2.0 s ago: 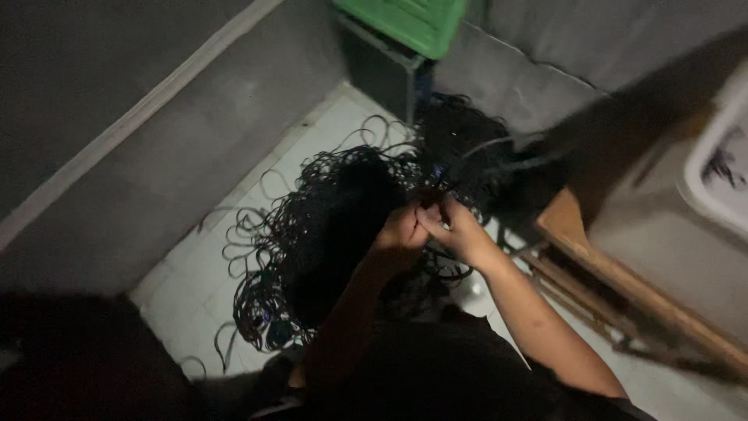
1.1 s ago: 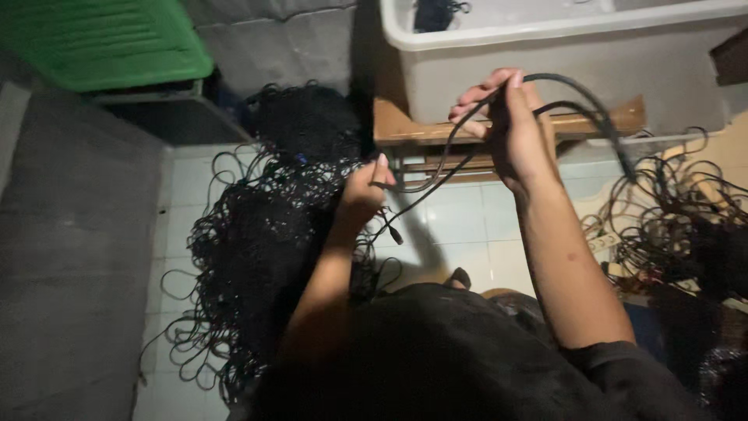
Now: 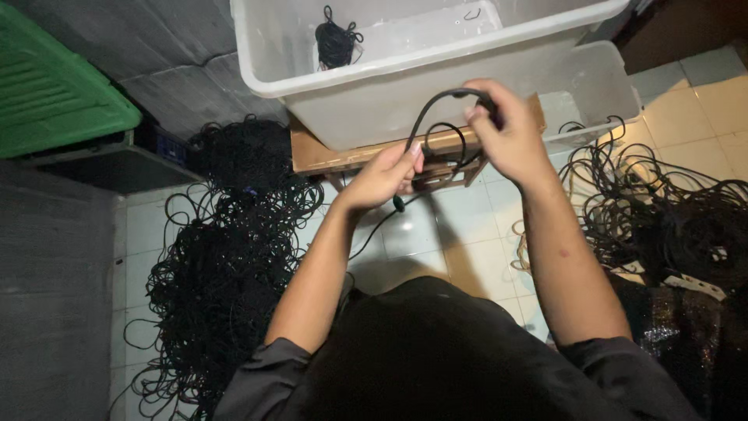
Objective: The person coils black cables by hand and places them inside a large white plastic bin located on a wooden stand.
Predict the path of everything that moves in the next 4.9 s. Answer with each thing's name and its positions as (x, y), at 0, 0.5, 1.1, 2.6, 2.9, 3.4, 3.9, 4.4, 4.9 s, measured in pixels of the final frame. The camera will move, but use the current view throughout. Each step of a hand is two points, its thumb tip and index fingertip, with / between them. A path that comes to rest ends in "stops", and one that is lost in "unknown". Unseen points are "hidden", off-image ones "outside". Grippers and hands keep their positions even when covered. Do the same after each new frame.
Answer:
long black cable: (444, 134) (423, 180) (432, 161) (364, 177) (385, 184) (382, 175) (384, 170) (377, 163) (398, 186)
left hand: (418, 149)/(419, 171) (423, 156)/(433, 172) (437, 174)/(427, 209) (376, 145)/(397, 151) (420, 190)/(398, 189) (394, 171)/(403, 174) (384, 146)/(404, 144) (403, 156)/(403, 154) (431, 190)/(437, 174)
right hand: (466, 113)/(462, 100) (433, 153)/(424, 136) (443, 119)/(442, 119) (398, 214)/(388, 203) (411, 192)/(406, 179) (416, 168)/(419, 167) (421, 165)/(410, 168) (411, 178)/(412, 155) (433, 147)/(435, 128)

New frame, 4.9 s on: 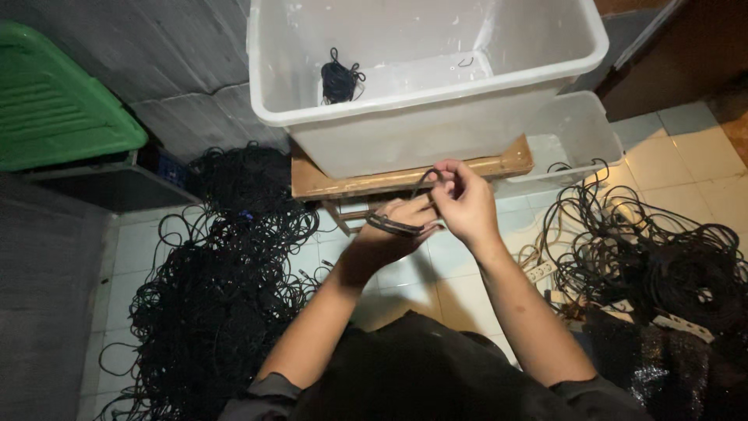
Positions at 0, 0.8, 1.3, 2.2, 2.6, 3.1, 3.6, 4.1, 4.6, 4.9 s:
long black cable: (402, 220) (393, 204) (411, 232) (398, 226) (401, 235) (381, 199) (410, 261) (375, 202) (421, 232) (348, 138)
left hand: (435, 226)/(441, 211) (383, 165)/(415, 175) (410, 199)/(412, 262) (402, 184)/(432, 213) (373, 184)/(426, 250) (416, 193)/(384, 152) (409, 233)/(441, 280) (416, 198)/(399, 163) (415, 219)/(475, 240) (355, 133)/(355, 58)
right hand: (437, 184)/(439, 165) (456, 178)/(447, 176) (439, 187)/(440, 200) (442, 216)/(438, 214) (433, 188)/(436, 193) (417, 231)/(409, 224) (417, 209)/(414, 209) (423, 223)/(409, 213) (421, 196)/(415, 209) (410, 251)/(410, 250)

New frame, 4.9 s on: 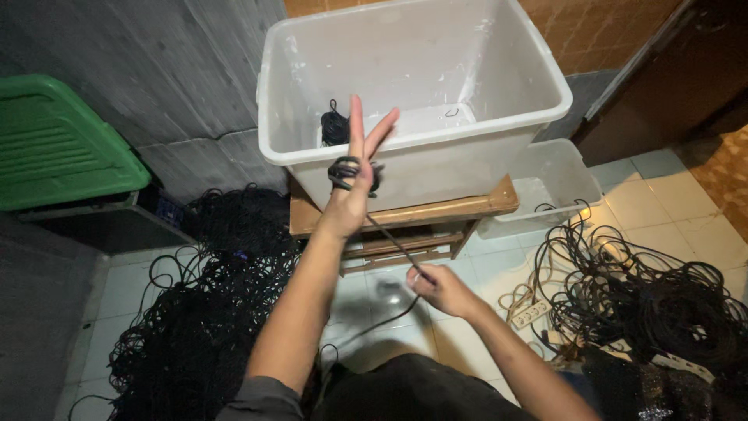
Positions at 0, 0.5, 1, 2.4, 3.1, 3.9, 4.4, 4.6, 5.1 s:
long black cable: (353, 175) (420, 259) (336, 170) (397, 249) (358, 208) (428, 273) (340, 188) (365, 216) (387, 213)
left hand: (361, 169)/(362, 106) (428, 270)/(457, 289) (387, 175)/(355, 109) (432, 270)/(422, 273) (358, 191)/(372, 142) (429, 291)/(440, 311) (386, 180)/(379, 151) (418, 225)/(401, 223) (379, 185)/(428, 174)
right hand: (411, 285)/(411, 284) (445, 215)/(443, 213) (434, 288)/(432, 287) (448, 223)/(442, 225) (414, 284)/(409, 283) (440, 224)/(442, 221) (442, 244)/(440, 237) (448, 216)/(452, 213) (420, 237)/(418, 242)

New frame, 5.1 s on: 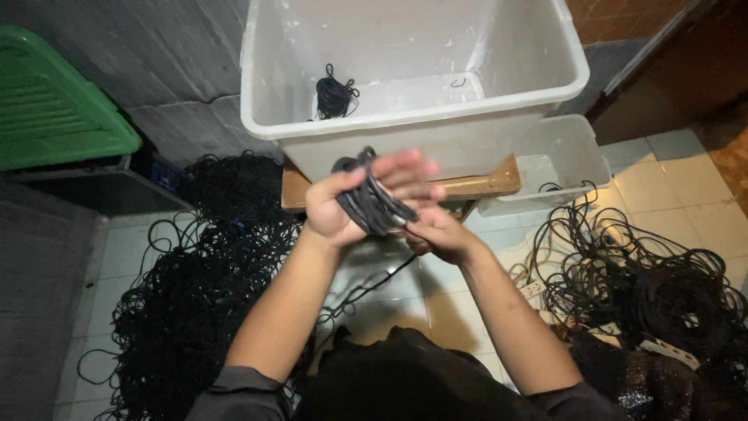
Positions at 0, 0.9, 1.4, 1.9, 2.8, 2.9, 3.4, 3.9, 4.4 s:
long black cable: (370, 199) (334, 200) (370, 230) (366, 228) (371, 209) (382, 215) (396, 239) (351, 167) (366, 190)
left hand: (358, 175)/(411, 162) (305, 169)/(338, 116) (410, 236)/(386, 273) (341, 229)/(382, 209) (410, 220)/(389, 232) (417, 232)/(408, 246) (395, 230)/(414, 251) (325, 136)/(361, 103) (402, 185)/(390, 145)
right hand: (406, 221)/(404, 225) (379, 261)/(377, 259) (413, 190)/(414, 184) (385, 265)/(378, 262) (437, 198)/(442, 210) (440, 197)/(445, 204) (425, 207)/(425, 214) (437, 189)/(389, 212) (435, 185)/(405, 207)

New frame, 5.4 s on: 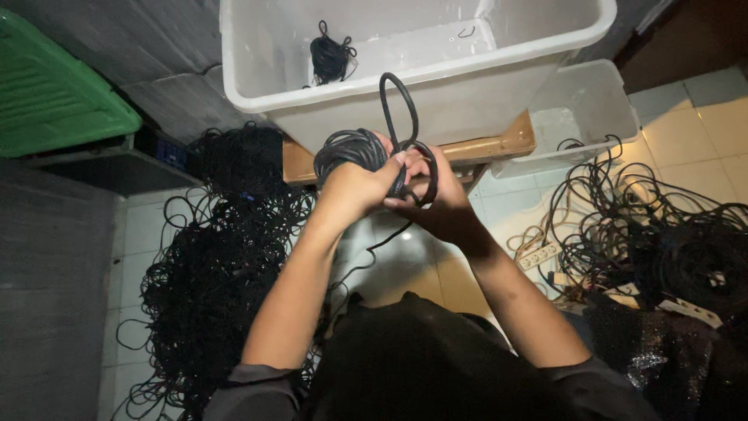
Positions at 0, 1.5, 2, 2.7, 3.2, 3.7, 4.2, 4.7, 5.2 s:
long black cable: (356, 156) (346, 143) (329, 143) (335, 156) (381, 194) (353, 156) (355, 163) (364, 163) (364, 161)
left hand: (399, 154)/(386, 152) (394, 140)/(381, 135) (370, 125)/(364, 129) (389, 158)/(383, 128) (385, 196)/(416, 187) (386, 151)/(342, 94) (396, 157)/(368, 102) (400, 160)/(406, 145) (405, 164)/(411, 175)
right hand: (393, 205)/(409, 149) (429, 163)/(398, 169) (409, 199)/(404, 194) (441, 163)/(420, 171) (453, 156)/(446, 172) (439, 167)/(435, 184) (430, 174)/(414, 175) (418, 187)/(407, 173) (422, 185)/(414, 169)

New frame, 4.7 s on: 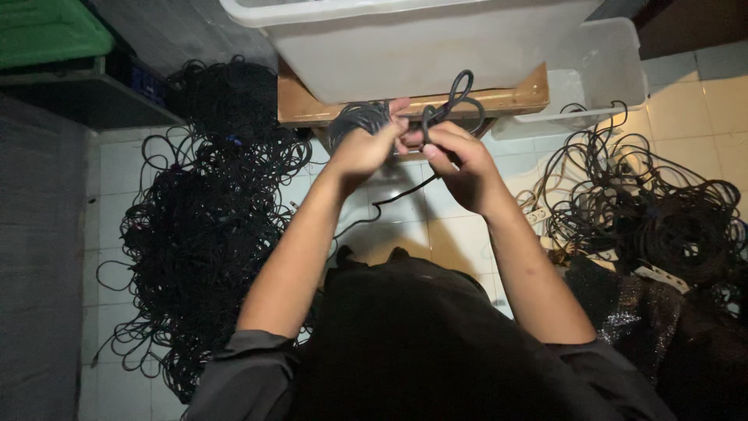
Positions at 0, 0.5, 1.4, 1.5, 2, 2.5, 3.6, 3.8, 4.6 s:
long black cable: (362, 124) (363, 122) (372, 144) (367, 142) (335, 126) (345, 117) (415, 203) (387, 161) (295, 43)
left hand: (402, 122)/(408, 105) (408, 126)/(414, 140) (413, 163)/(403, 161) (407, 158)/(398, 155) (370, 133)/(370, 115) (385, 133)/(391, 102) (401, 200)/(424, 223) (364, 148)/(419, 149) (291, 9)/outside
right hand: (421, 153)/(410, 137) (424, 151)/(416, 132) (478, 105)/(476, 81) (488, 101)/(484, 87) (461, 129)/(450, 154) (472, 108)/(454, 147) (400, 136)/(393, 122) (387, 135)/(380, 110) (426, 137)/(430, 131)

